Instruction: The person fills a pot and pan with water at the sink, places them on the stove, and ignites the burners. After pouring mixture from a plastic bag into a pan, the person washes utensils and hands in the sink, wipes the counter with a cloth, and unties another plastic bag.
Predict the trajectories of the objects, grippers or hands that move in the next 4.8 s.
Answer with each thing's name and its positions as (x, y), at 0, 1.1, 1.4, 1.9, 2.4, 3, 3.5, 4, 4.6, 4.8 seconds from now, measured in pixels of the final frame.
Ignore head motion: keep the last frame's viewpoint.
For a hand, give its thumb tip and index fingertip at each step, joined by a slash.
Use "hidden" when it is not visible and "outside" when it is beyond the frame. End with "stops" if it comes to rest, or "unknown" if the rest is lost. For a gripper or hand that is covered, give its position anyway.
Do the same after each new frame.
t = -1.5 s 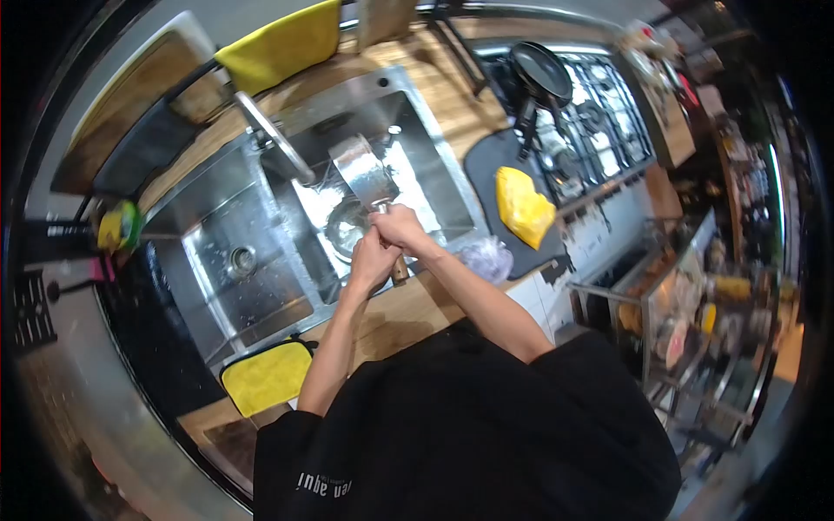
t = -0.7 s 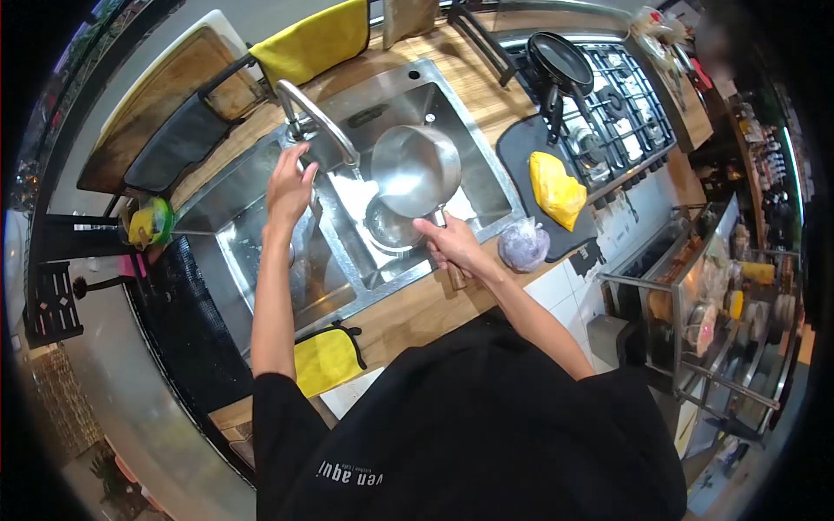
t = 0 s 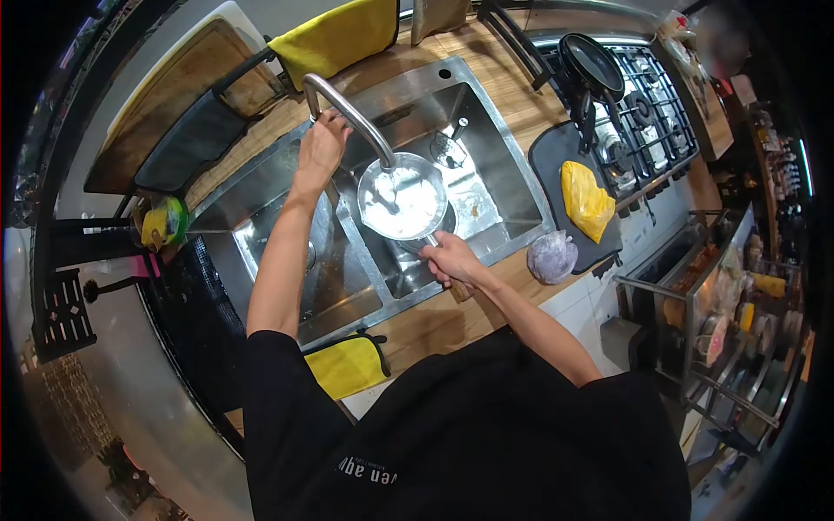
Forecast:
steel saucepan with wooden handle: (403, 198) (405, 208) (406, 207) (403, 199) (417, 188) (474, 155) (397, 197) (475, 144) (408, 195) (412, 194)
left hand: (347, 130)/(343, 121) (417, 180)/(395, 156) (427, 178)/(413, 149) (408, 171)/(408, 140) (394, 155)/(404, 132) (372, 172)/(375, 179) (324, 158)/(329, 156) (353, 163)/(350, 160) (339, 134)/(337, 118) (340, 133)/(336, 119)
right hand: (424, 254)/(427, 251) (421, 256)/(428, 251) (421, 256)/(429, 251) (418, 252)/(425, 244) (438, 246)/(441, 237) (492, 215)/(500, 208) (422, 248)/(427, 259) (512, 204)/(521, 180) (432, 243)/(438, 261) (436, 241)/(440, 258)

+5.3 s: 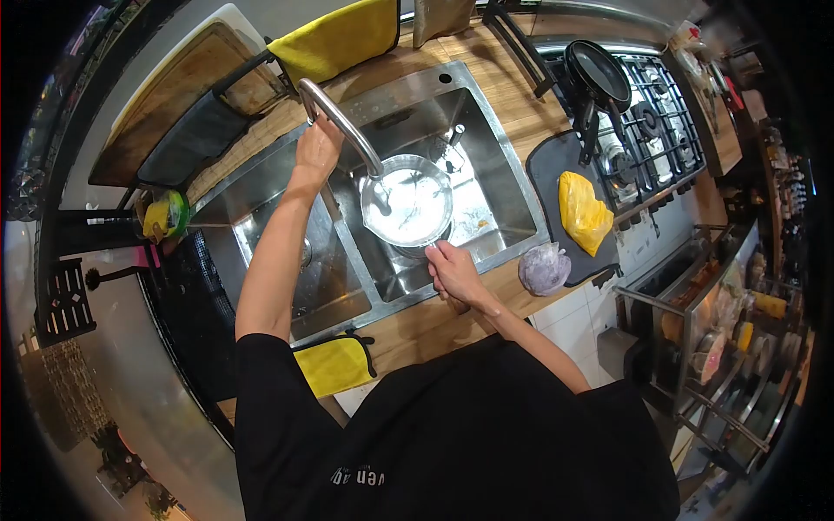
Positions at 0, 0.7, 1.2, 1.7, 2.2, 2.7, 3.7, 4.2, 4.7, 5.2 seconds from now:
steel saucepan with wooden handle: (407, 202) (411, 208) (475, 209) (661, 157) (665, 119) (660, 116) stops
black stove knob: hidden hidden hidden (679, 200) (679, 200) (679, 200) (661, 201) stops
left hand: (341, 132)/(336, 126) (336, 108)/(334, 113) (321, 166)/(302, 147) (330, 359)/(317, 354) (500, 419)/(492, 423) (576, 427)/(569, 431) (613, 398)/(605, 403) (612, 388)/(602, 393) (618, 296)/(609, 296) (572, 275)/(547, 257)
right hand: (429, 249)/(433, 265) (436, 258)/(440, 272) (496, 265)/(494, 282) (675, 207)/(669, 215) (680, 148)/(676, 155) (681, 141)/(674, 151) (661, 201)/(658, 205) (658, 215)/(650, 215) (662, 248)/(659, 244) (629, 218)/(633, 210)

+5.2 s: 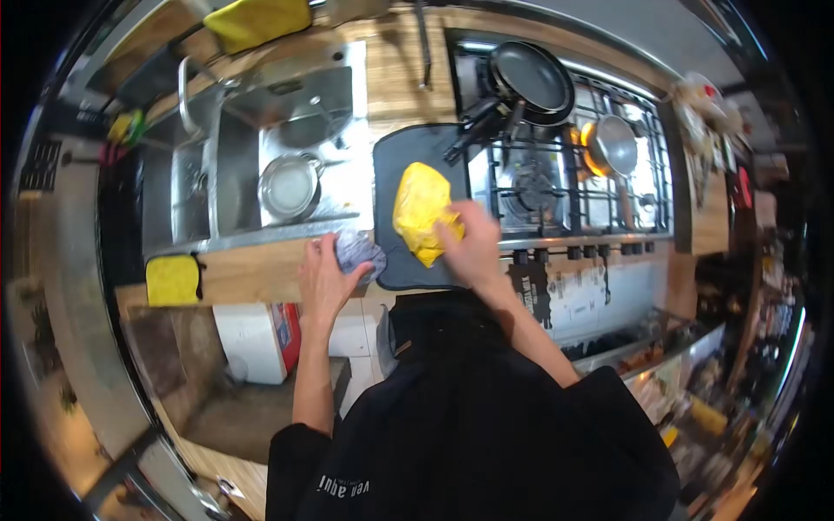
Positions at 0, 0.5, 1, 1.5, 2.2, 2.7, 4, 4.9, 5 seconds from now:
black frying pan: (532, 76) (529, 68) (309, 80) (306, 154) (239, 147) (243, 145) (574, 197) (544, 181) (545, 180)
left hand: (364, 268)/(335, 237) (389, 185)/(382, 172) (293, 253)/(305, 256) (196, 171)/(192, 160) (235, 91)/(241, 87) (234, 77)/(238, 75) (530, 290)/(529, 293) (538, 254)/(535, 257) (535, 254)/(536, 257)
right hand: (445, 221)/(455, 213) (530, 127)/(532, 139) (428, 179)/(431, 161) (326, 217)/(341, 205) (266, 216)/(278, 205) (273, 216)/(283, 205) (605, 268)/(608, 256) (574, 254)/(570, 245) (571, 254)/(568, 249)

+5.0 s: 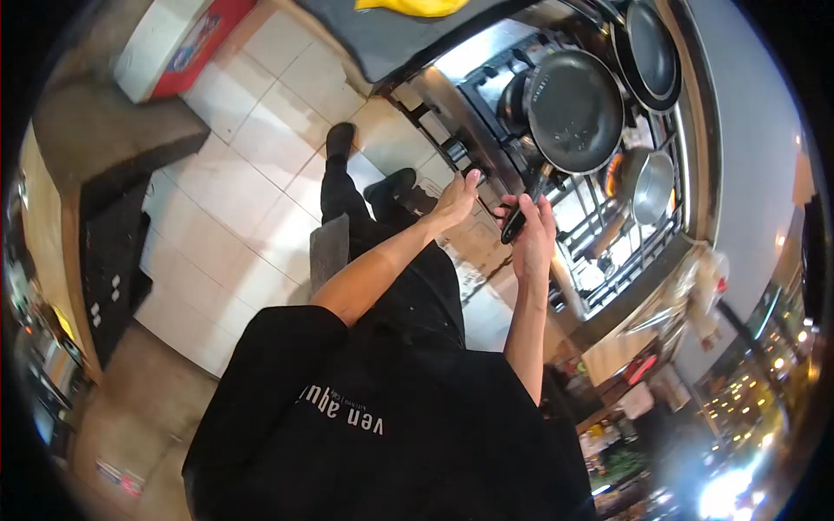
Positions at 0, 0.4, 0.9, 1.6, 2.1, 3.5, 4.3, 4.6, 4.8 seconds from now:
large plastic bag with yellow contents: (410, 7) (410, 7) (410, 7) (410, 7) (410, 7) outside outside outside outside
left hand: (472, 170)/(464, 180) (472, 167)/(476, 196) (478, 185)/(458, 160) (460, 148)/(450, 177) (452, 163)/(424, 174) unknown
right hand: (526, 197)/(524, 193) (532, 185)/(516, 180) (535, 188)/(517, 184) (540, 191)/(520, 187) (548, 227)/(518, 220) outside unknown

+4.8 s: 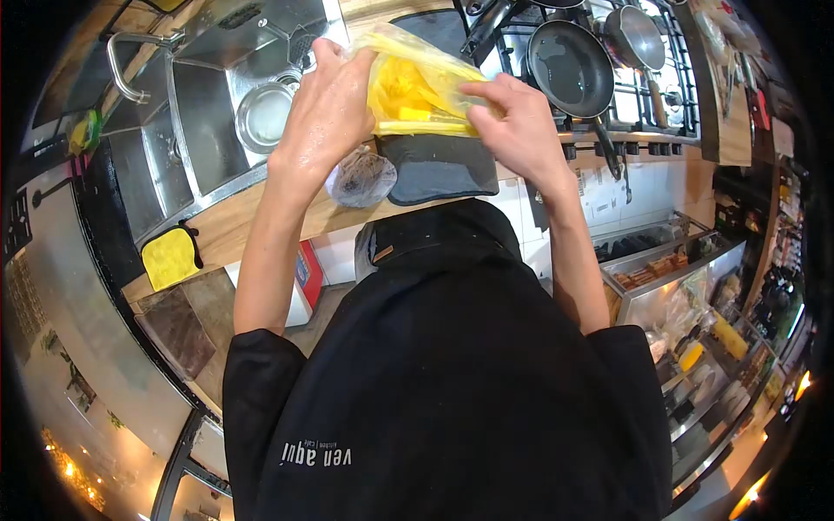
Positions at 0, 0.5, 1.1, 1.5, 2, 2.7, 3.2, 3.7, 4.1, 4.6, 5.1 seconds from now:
large plastic bag with yellow contents: (414, 91) (398, 88) (412, 76) (399, 88) (389, 88) (383, 87) (392, 90) (403, 89) (404, 83) (394, 84) (394, 84)
small plastic pouch of yellow mixture: hidden hidden (416, 55) (381, 54) (354, 53) (338, 54) (346, 48) (377, 41) outside (631, 59) (608, 72)
left hand: (353, 104)/(361, 56) (367, 102)/(394, 50) (365, 117)/(371, 42) (366, 120)/(362, 42) (342, 88)/(354, 41) (293, 67)/(329, 42) (308, 93)/(335, 57) (344, 58)/(383, 23) (352, 57)/(379, 30) (544, 82)/(555, 100) (629, 68)/(648, 79)
right hand: (476, 100)/(462, 96) (401, 77)/(402, 78) (431, 55)/(435, 48) (405, 45)/(406, 32) (375, 36)/(377, 24) (349, 39)/(352, 28) (359, 30)/(368, 22) (395, 18)/(397, 11) outside (645, 56)/(641, 48) (643, 81)/(641, 76)

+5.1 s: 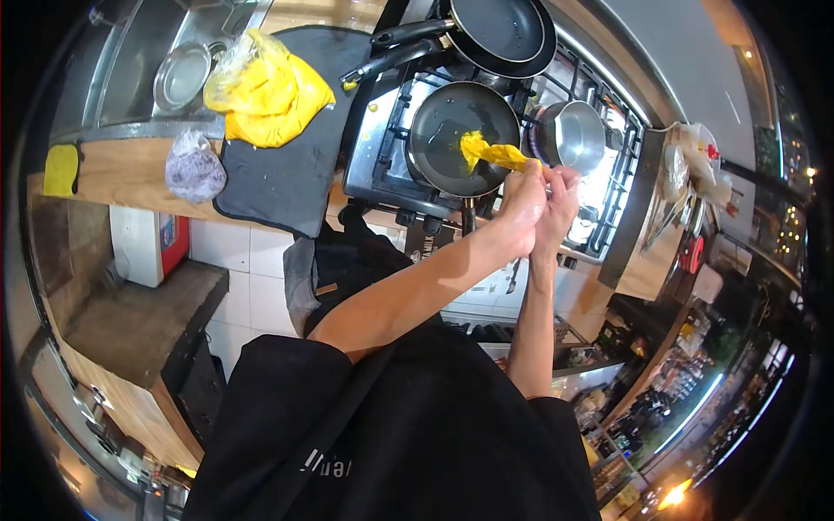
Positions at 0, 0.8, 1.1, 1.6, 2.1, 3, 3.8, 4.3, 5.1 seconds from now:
small plastic pouch of yellow mixture: (496, 154) (489, 154) (495, 150) (488, 151) (495, 160) (538, 188) (195, 39) (165, 93) (165, 93)
left hand: (527, 158)/(545, 177) (522, 155)/(529, 158) (523, 153)/(526, 155) (506, 142)/(515, 154) (509, 150)/(527, 151) (496, 133)/(496, 136) (147, 53)/(157, 58) (189, 54)/(196, 44) (218, 92)/(249, 61)
right hand: (536, 176)/(536, 171) (540, 175)/(527, 166) (547, 173)/(536, 162) (522, 167)/(522, 178) (536, 180)/(529, 192) (572, 217)/(572, 233) (325, 99)/(330, 97) (289, 86)/(302, 96) (256, 110)/(259, 104)

